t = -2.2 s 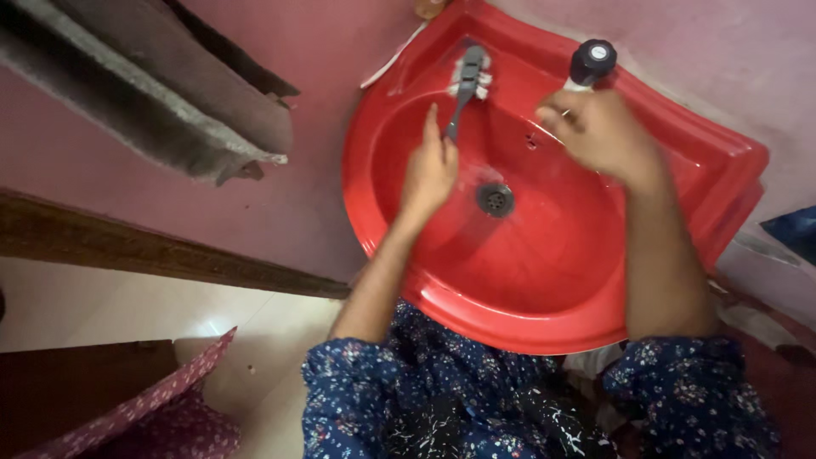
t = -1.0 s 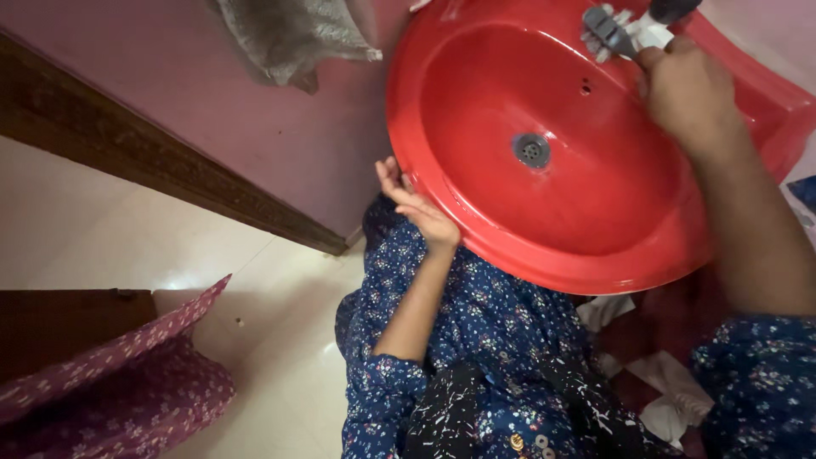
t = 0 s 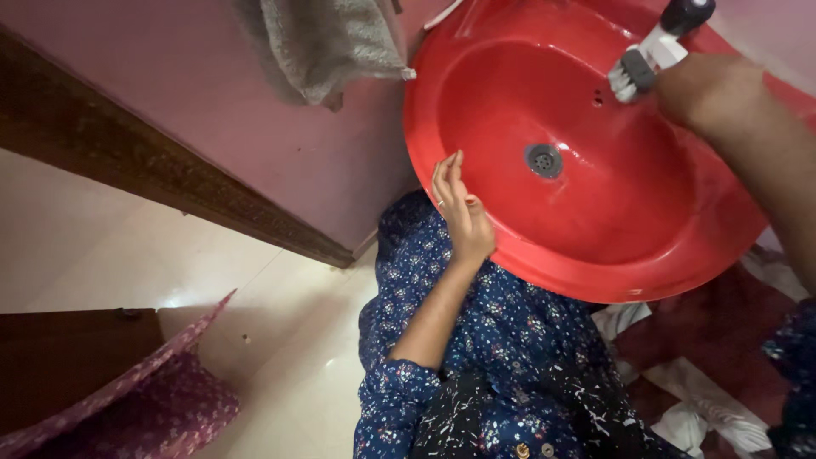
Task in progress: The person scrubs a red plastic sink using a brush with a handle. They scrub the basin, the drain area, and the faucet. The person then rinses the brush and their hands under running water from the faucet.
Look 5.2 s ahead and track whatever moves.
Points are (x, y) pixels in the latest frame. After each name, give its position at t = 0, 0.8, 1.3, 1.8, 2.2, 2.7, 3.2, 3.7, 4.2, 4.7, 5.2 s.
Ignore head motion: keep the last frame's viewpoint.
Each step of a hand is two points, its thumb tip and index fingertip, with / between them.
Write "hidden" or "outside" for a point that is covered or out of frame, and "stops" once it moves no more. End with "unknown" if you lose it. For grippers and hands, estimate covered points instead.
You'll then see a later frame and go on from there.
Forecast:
grey scrub brush with white bristles: (640, 75) (616, 44) (573, 69) (558, 84) outside outside (604, 2) outside (542, 8) (536, 8) outside
white swivel faucet with black knob: (664, 47) (682, 66) (706, 24) (706, 24) (709, 35) (740, 16) (733, 40) stops
right hand: (686, 101)/(681, 96) (673, 48)/(665, 58) (619, 105)/(619, 93) (630, 90)/(608, 69) (629, 54)/(627, 9) (685, 42)/(690, 19) (618, 47)/(619, 26) (595, 18)/(581, 11) (590, 12)/(568, 2) (593, 13)/(571, 16) (584, 40)/(582, 37)

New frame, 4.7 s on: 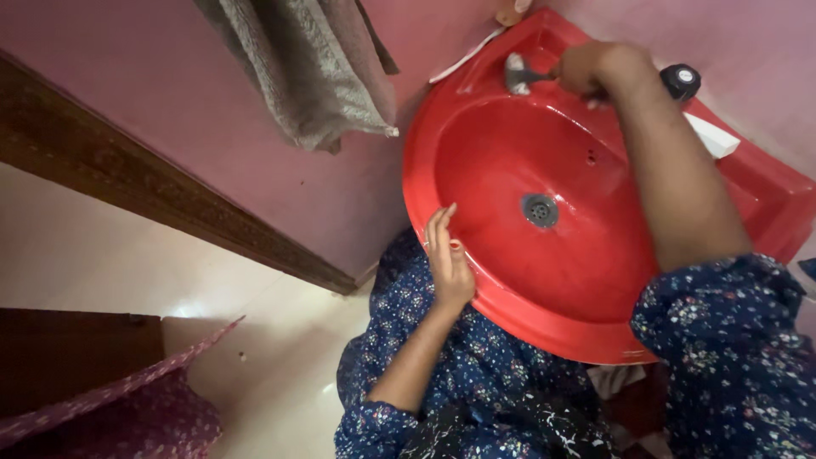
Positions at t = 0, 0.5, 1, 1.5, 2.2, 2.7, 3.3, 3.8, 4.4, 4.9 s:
grey scrub brush with white bristles: (528, 75) (545, 64) (536, 68) (535, 73) (618, 97) (509, 95) (537, 68) (544, 64) (474, 98) (472, 93)
left hand: (454, 244)/(451, 209) (452, 245)/(450, 209) (447, 244)/(448, 211) (455, 242)/(454, 208) (461, 242)/(460, 211) (460, 246)/(460, 211) (459, 242)/(459, 210) (451, 250)/(448, 212) (438, 259)/(427, 216) (431, 258)/(422, 214)
right hand: (578, 83)/(560, 83) (572, 105)/(571, 101) (558, 101)/(552, 92) (564, 96)/(560, 88) (650, 120)/(653, 125) (539, 113)/(543, 111) (587, 115)/(566, 93) (566, 96)/(569, 96) (531, 142)/(506, 104) (515, 135)/(498, 98)

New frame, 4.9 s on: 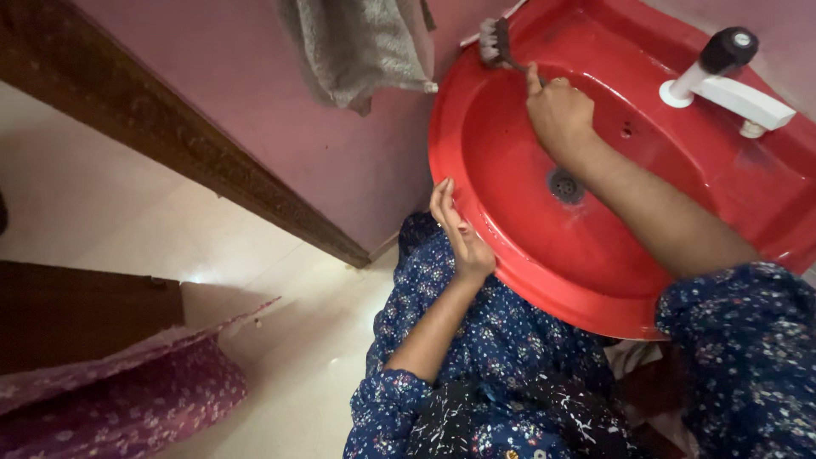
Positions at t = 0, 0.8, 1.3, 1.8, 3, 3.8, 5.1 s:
grey scrub brush with white bristles: (505, 55) (478, 241) (493, 201) (541, 252) (475, 227) (496, 182) (519, 207)
left hand: (458, 227)/(448, 182) (402, 258)/(391, 209) (396, 259)/(397, 214) (359, 242)/(384, 189) (393, 246)/(432, 203) (432, 239)/(424, 206) (428, 230)/(411, 205)
right hand: (549, 101)/(534, 61) (556, 244)/(526, 236) (561, 238)/(541, 209) (624, 277)/(603, 255) (542, 251)/(515, 228) (553, 216)/(539, 200) (579, 228)/(574, 232)

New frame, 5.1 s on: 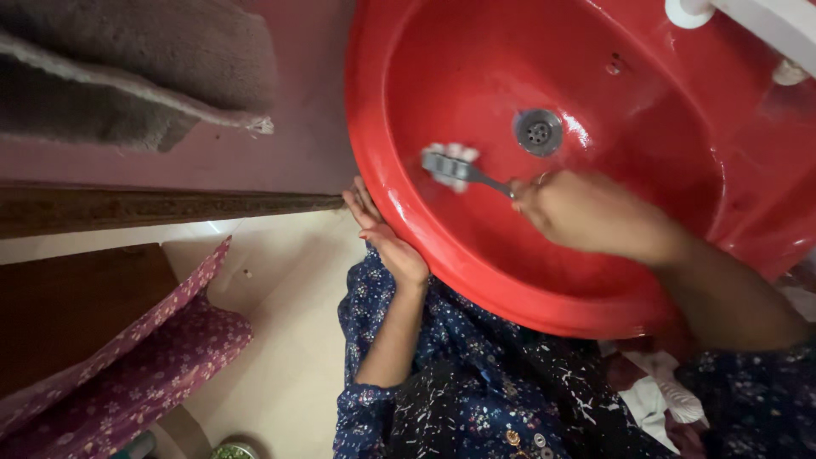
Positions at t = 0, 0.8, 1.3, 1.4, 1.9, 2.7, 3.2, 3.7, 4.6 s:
grey scrub brush with white bristles: (472, 175) (493, 136) (457, 140) (431, 119) (387, 91) (490, 240) (433, 168) (445, 201) (514, 238)
left hand: (359, 235)/(343, 192) (363, 238)/(346, 191) (375, 217)/(349, 180) (381, 212)/(355, 176) (385, 209)/(356, 176) (380, 207)/(353, 176) (387, 206)/(359, 175) (388, 211)/(359, 182) (391, 209)/(355, 184)
right hand: (542, 197)/(539, 197) (557, 170)/(562, 126) (471, 20)/(457, 55) outside/(409, 37) outside (467, 167)/(474, 205) (433, 111)/(433, 159) (495, 170)/(474, 216) (529, 144)/(503, 223)

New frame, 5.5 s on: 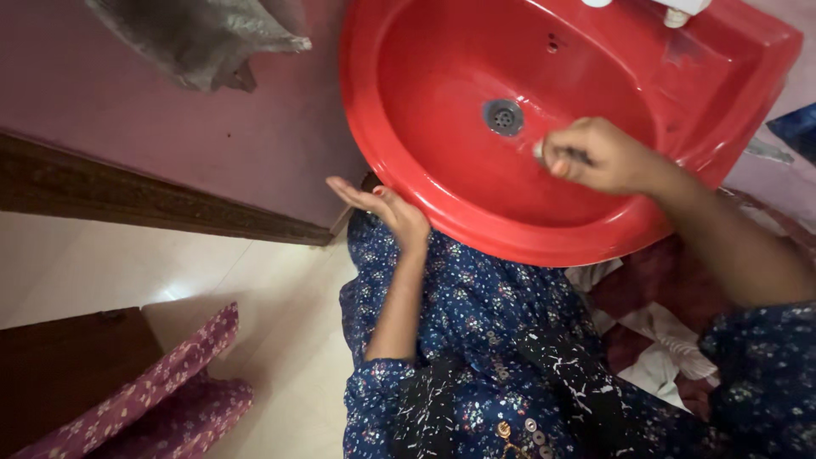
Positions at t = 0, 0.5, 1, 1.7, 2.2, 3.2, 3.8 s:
grey scrub brush with white bristles: (556, 153) (541, 173) (532, 151) (521, 120) (530, 89) (547, 110) (543, 101)
left hand: (379, 189)/(333, 181) (418, 200)/(363, 177) (423, 212)/(374, 175) (420, 217)/(368, 177) (421, 212)/(371, 174) (419, 213)/(374, 172) (425, 208)/(382, 161)
right hand: (552, 173)/(560, 167) (553, 209)/(569, 201) (546, 132)/(550, 139) (521, 68)/(522, 88) (555, 41)/(548, 60) (539, 91)/(542, 99) (528, 74)/(522, 57)

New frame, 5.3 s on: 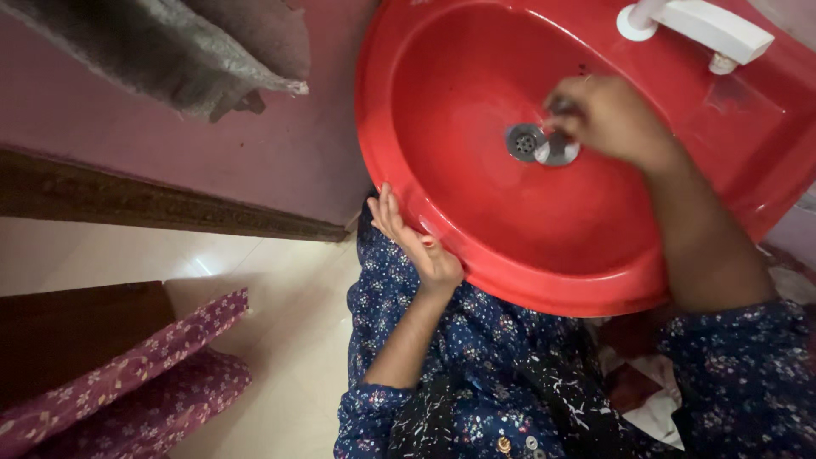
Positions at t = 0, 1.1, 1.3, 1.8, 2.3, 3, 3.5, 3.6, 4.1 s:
grey scrub brush with white bristles: (557, 140) (586, 160) (569, 127) (577, 168) (545, 142) (535, 171) (575, 228) (515, 196) (523, 215)
left hand: (428, 235)/(387, 193) (447, 220)/(382, 200) (450, 219)/(385, 199) (449, 220)/(386, 197) (449, 223)/(390, 198) (411, 266)/(377, 208) (416, 262)/(382, 205) (416, 261)/(382, 205) (428, 261)/(390, 201)
right hand: (549, 123)/(550, 106) (550, 139)/(546, 148) (550, 134)/(545, 140) (543, 123)/(534, 134) (555, 107)/(544, 119) (575, 73)/(552, 95) (495, 205)/(480, 202) (477, 208)/(458, 186) (490, 216)/(494, 220)

